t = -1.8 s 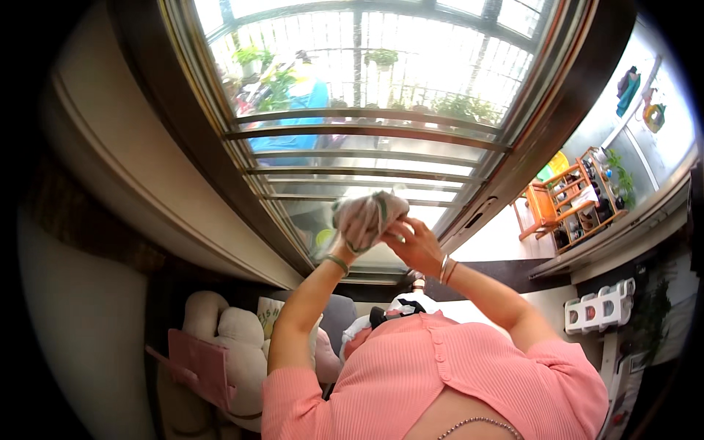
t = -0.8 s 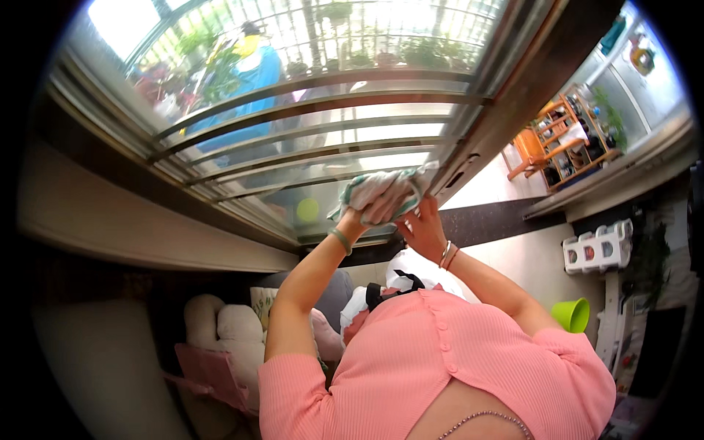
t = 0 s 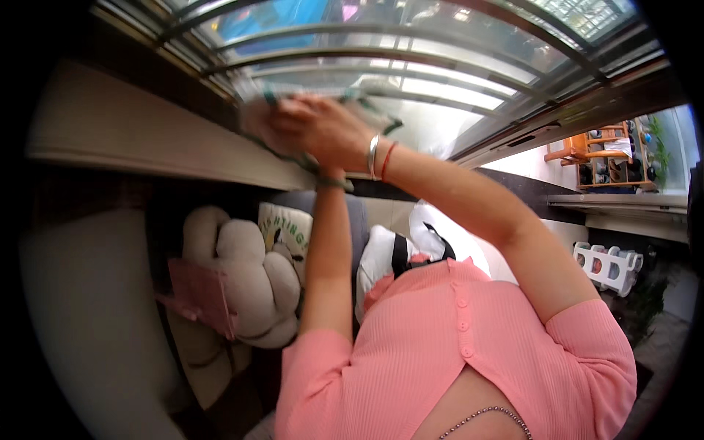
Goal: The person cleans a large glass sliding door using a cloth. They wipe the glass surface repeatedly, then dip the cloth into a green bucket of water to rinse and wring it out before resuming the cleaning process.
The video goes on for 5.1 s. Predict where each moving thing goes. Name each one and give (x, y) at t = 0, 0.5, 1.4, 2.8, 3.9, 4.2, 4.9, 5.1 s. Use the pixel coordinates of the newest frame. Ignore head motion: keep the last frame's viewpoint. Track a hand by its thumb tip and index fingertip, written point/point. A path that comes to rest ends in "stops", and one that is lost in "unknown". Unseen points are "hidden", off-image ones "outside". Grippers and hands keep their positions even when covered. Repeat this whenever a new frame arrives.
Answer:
white cloth with green stripes: (269, 119) (476, 148) (629, 261) (630, 323) (654, 294) (661, 286) hidden hidden
left hand: (339, 103)/(328, 97) (449, 132)/(447, 128) (643, 237)/(635, 236) (633, 315)/(627, 306) (651, 291)/(650, 286) (662, 281)/(662, 276) (680, 240)/(679, 226) (680, 221)/(686, 216)
right hand: (313, 134)/(291, 126) (415, 153)/(405, 149) (637, 274)/(634, 259) (640, 327)/(639, 319) (646, 313)/(652, 307) (653, 297)/(660, 291) unknown

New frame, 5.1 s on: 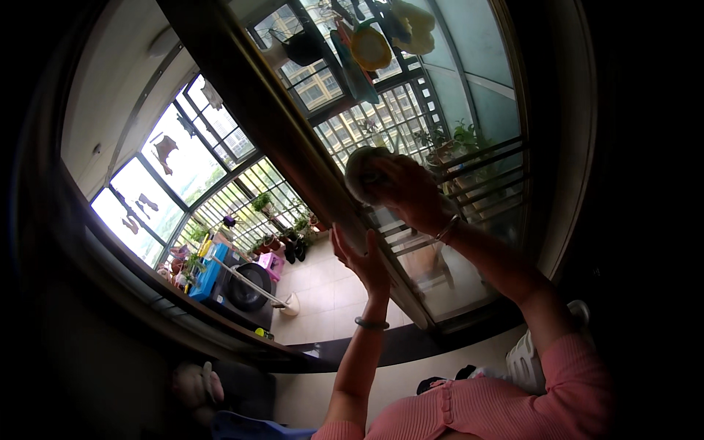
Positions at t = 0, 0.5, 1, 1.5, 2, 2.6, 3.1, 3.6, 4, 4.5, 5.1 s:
white cloth with green stripes: (368, 174) (319, 124) (367, 210) (306, 29) (380, 160) (330, 138) (320, 15) (409, 151) (348, 1) (410, 148) (319, 22)
left hand: (373, 234)/(337, 225) (368, 226)/(320, 222) (365, 226)/(322, 218) (370, 199)/(331, 179) (393, 185)/(381, 157) (362, 168)/(349, 158) (348, 105)/(328, 70) (437, 195)/(415, 153) (371, 34)/outside (437, 206)/(413, 152) (344, 52)/(314, 15)
right hand: (381, 198)/(372, 178) (333, 139)/(321, 124) (378, 221)/(366, 203) (324, 43)/(308, 33) (392, 172)/(384, 149) (338, 150)/(326, 128) (338, 31)/(323, 24) (418, 170)/(409, 143) (343, 21)/(338, 8) (413, 167)/(409, 142) (322, 39)/(310, 25)

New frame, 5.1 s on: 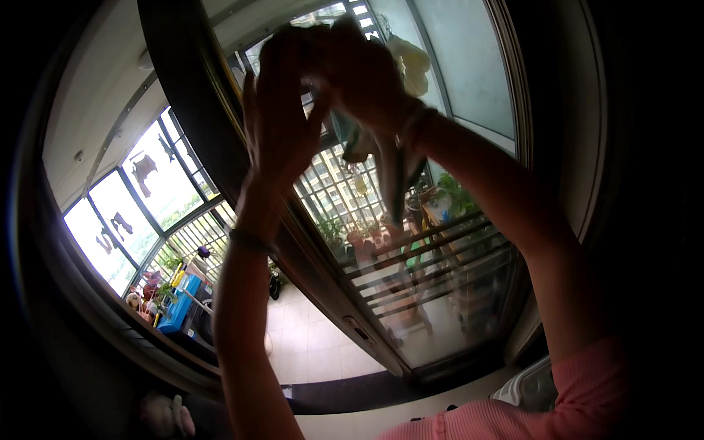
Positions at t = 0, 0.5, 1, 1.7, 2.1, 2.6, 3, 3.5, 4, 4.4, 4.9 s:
white cloth with green stripes: (313, 53) (350, 144) (311, 87) (338, 22) (436, 188) (430, 63) (463, 151) (458, 124) (455, 189) (455, 199) (440, 159)
left hand: (339, 94)/(308, 44) (377, 201)/(341, 139) (334, 125)/(296, 80) (309, 31)/(303, 1) (453, 239)/(433, 178) (434, 105)/(419, 49) (461, 196)/(460, 139) (448, 164)/(447, 115) (455, 242)/(450, 181) (453, 249)/(448, 194) (448, 204)/(431, 145)
right hand: (314, 74)/(303, 55) (351, 162)/(346, 142) (311, 111)/(303, 93) (315, 28)/(303, 19) (434, 207)/(431, 186) (427, 90)/(414, 69) (452, 173)/(450, 154) (454, 150)/(446, 128) (447, 216)/(442, 200) (446, 225)/(440, 207) (432, 184)/(422, 166)

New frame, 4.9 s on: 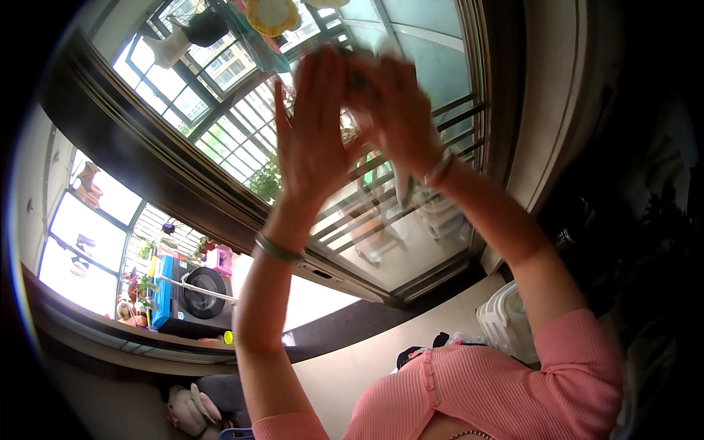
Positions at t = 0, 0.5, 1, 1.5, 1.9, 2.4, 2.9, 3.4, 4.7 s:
white cloth with green stripes: (357, 75) (363, 104) (390, 160) (399, 212) (392, 215) (393, 189) (451, 187) (395, 223) (292, 99)
brown-framed sliding glass door panel: (341, 115) (341, 115) (341, 115) (341, 115) (331, 128) (321, 140) (293, 166) (231, 223) (162, 256)
left hand: (378, 127)/(341, 61) (376, 158)/(348, 92) (397, 208)/(378, 154) (314, 232)/(270, 228) (301, 240)/(269, 232) (281, 251)/(249, 243) (246, 270)/(217, 266) (358, 221)/(335, 194) (302, 237)/(246, 243)
right hand: (353, 106)/(335, 88) (361, 126)/(343, 113) (384, 180)/(374, 167) (405, 229)/(402, 217) (400, 232)/(398, 219) (400, 210)/(399, 195) (447, 193)/(472, 151) (394, 231)/(410, 190) (322, 112)/(301, 82)

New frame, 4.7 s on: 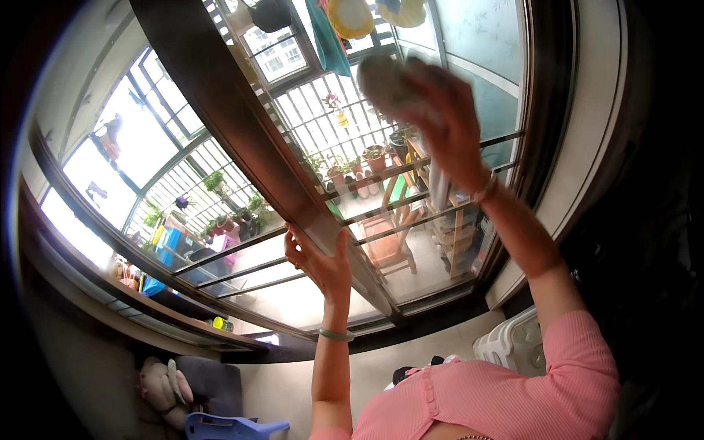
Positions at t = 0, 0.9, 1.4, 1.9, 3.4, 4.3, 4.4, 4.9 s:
white cloth with green stripes: (391, 88) (345, 17) (393, 201) outside (397, 149) outside outside (433, 206)
left hand: (345, 230)/(286, 223) (376, 202)/(372, 170) (367, 203)/(356, 171) (376, 169)/(347, 137) (374, 155)/(349, 128) outside (349, 19)/(328, 6) (442, 233)/(436, 221)
right hand: (411, 109)/(409, 75) (355, 35)/(336, 22) (389, 220)/(377, 217) (282, 17)/(258, 6) (409, 101)/(394, 95) outside outside (421, 215)/(410, 213)

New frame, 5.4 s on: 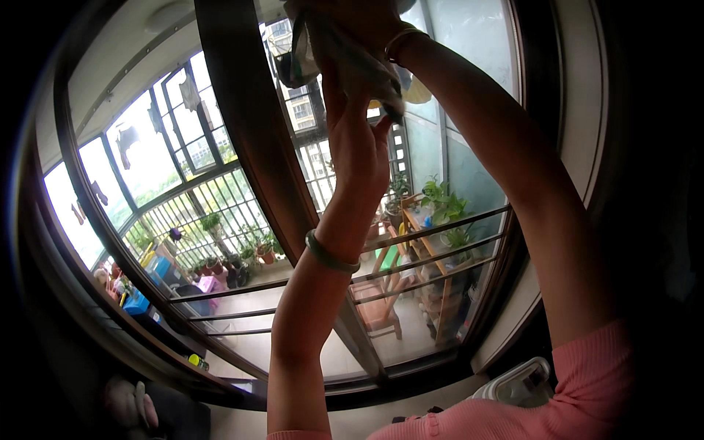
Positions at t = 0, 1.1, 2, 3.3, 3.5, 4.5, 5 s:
white cloth with green stripes: (341, 46) (406, 324) (425, 115) (411, 159) (402, 167) (447, 235) (462, 17)
left hand: (372, 86)/(333, 61) (403, 339)/(413, 334) (438, 141)/(418, 112) (416, 169)/(413, 134) (397, 183)/(376, 158) (437, 245)/(427, 230) (458, 58)/(451, 20)
right hand: outside (402, 341)/(394, 336) (434, 91)/(423, 69) unknown

